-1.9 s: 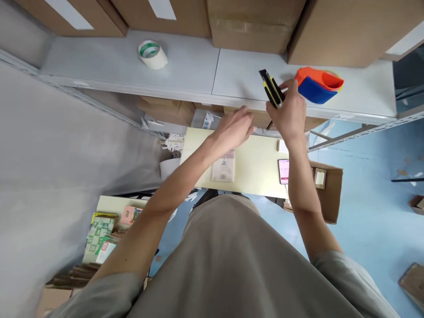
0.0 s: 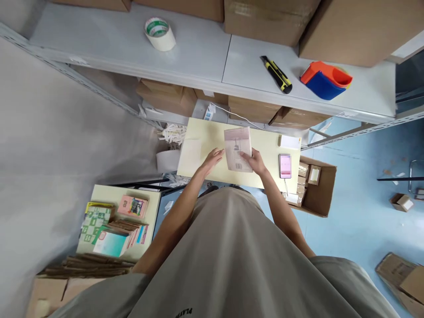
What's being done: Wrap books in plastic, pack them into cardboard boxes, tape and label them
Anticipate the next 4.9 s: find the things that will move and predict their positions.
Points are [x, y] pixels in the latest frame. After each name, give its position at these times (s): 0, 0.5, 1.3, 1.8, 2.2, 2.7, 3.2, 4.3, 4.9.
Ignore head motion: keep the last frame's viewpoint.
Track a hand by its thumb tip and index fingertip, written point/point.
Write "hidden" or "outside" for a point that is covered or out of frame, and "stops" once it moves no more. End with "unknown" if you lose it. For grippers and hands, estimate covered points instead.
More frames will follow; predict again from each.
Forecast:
pink book in plastic wrap: [238, 149] [236, 137] [221, 138] [216, 143] [218, 141] [204, 150] [196, 138] [201, 141] [201, 141]
left hand: [224, 148]/[222, 147] [223, 145]/[226, 139] [218, 149]/[219, 135] [199, 140]/[205, 138] [219, 154]/[216, 143] [193, 156]/[196, 149] unknown
right hand: [240, 152]/[240, 152] [241, 142]/[239, 141] [227, 134]/[230, 146] [235, 138]/[230, 144] [223, 140]/[224, 152] [215, 149]/[222, 144] [200, 138]/[204, 140] [171, 201]/[183, 201] [123, 300]/[137, 284]

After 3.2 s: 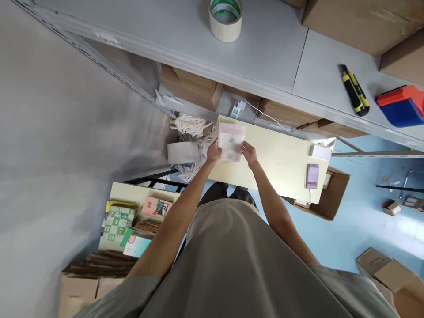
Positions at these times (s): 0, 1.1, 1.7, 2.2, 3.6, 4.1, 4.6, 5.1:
small cardboard box with white labels: [83, 299] [83, 299] [83, 299] [125, 317] [119, 317] [110, 316] outside outside
right hand: [237, 143]/[238, 144] [219, 216]/[224, 213] [173, 308]/[180, 289] outside/[155, 306] outside/[151, 310] outside outside outside

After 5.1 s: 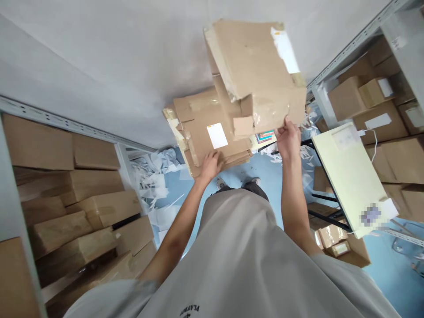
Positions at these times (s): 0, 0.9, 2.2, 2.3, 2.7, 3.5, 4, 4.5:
small cardboard box with white labels: [258, 78] [355, 151] [406, 167] [396, 170] [390, 175] [396, 179] [391, 177] [385, 176]
left hand: [222, 162]/[222, 153] [340, 148]/[329, 144] [382, 150]/[372, 151] [384, 149]/[373, 153] [384, 161]/[367, 156] [372, 171]/[375, 159] [364, 179]/[375, 165] [364, 169]/[368, 166]
right hand: [284, 116]/[283, 120] [365, 173]/[355, 174] [404, 183]/[404, 184] unknown

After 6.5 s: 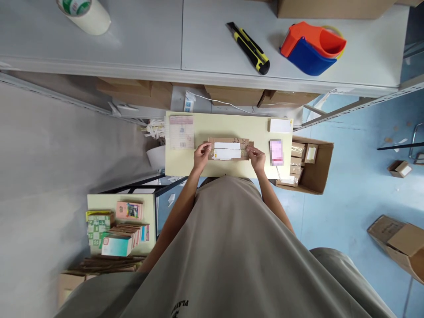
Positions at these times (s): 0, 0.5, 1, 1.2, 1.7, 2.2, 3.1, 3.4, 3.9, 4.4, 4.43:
orange and blue tape dispenser: [313, 49] [313, 49] [313, 49] [313, 49] [305, 47] [270, 123] [218, 159] [216, 163] [210, 167] [205, 171] [205, 171]

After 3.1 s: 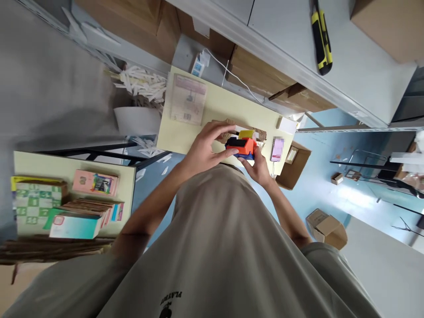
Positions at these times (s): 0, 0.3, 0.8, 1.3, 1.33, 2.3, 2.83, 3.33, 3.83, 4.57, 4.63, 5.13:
small cardboard box with white labels: [242, 132] [242, 132] [242, 132] [242, 132] [242, 132] [242, 132] [235, 135] [233, 133] [232, 134] [239, 136] stops
orange and blue tape dispenser: [243, 146] [244, 150] [248, 155] [241, 157] [241, 157] [238, 159] [254, 143] [245, 137] [242, 138] [259, 141] [258, 141] [254, 139]
left hand: [237, 148]/[237, 130] [223, 148]/[229, 141] [199, 156]/[211, 154] [194, 155]/[201, 151] [195, 155]/[200, 151] [217, 144]/[213, 147] [223, 126]/[218, 131] [226, 129]/[224, 132] [234, 141]/[233, 126] [229, 140]/[231, 129] [230, 140]/[230, 129] [226, 126]/[224, 128]
right hand: [238, 160]/[244, 149] [237, 164]/[242, 150] [233, 166]/[238, 154] [227, 170]/[232, 159] [226, 171]/[232, 160] [230, 165]/[245, 160] [240, 142]/[261, 147] [229, 134]/[251, 137] [225, 137]/[247, 137] [249, 143]/[264, 140] [249, 143]/[263, 139] [247, 141]/[254, 136]

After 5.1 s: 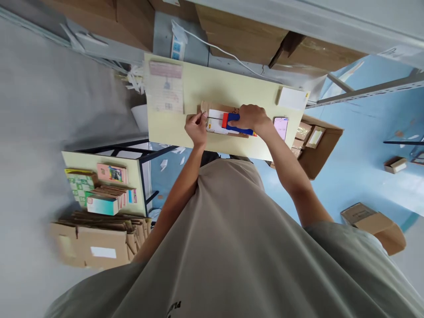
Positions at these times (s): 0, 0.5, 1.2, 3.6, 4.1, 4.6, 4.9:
small cardboard box with white labels: [220, 121] [230, 122] [231, 123] [211, 108] [210, 113] [218, 112] [218, 111]
orange and blue tape dispenser: [237, 123] [284, 135] [267, 135] outside stops
left hand: [205, 111]/[205, 114] [206, 110]/[205, 114] [201, 114]/[203, 116] [193, 129]/[196, 127] [192, 108]/[194, 97] [200, 115]/[188, 101] [216, 121]/[215, 115]
right hand: [222, 127]/[237, 119] [272, 138]/[285, 138] [257, 137]/[260, 137] [236, 137]/[235, 134] [238, 116]/[242, 114] [245, 120]/[248, 122] [241, 117]/[237, 116]

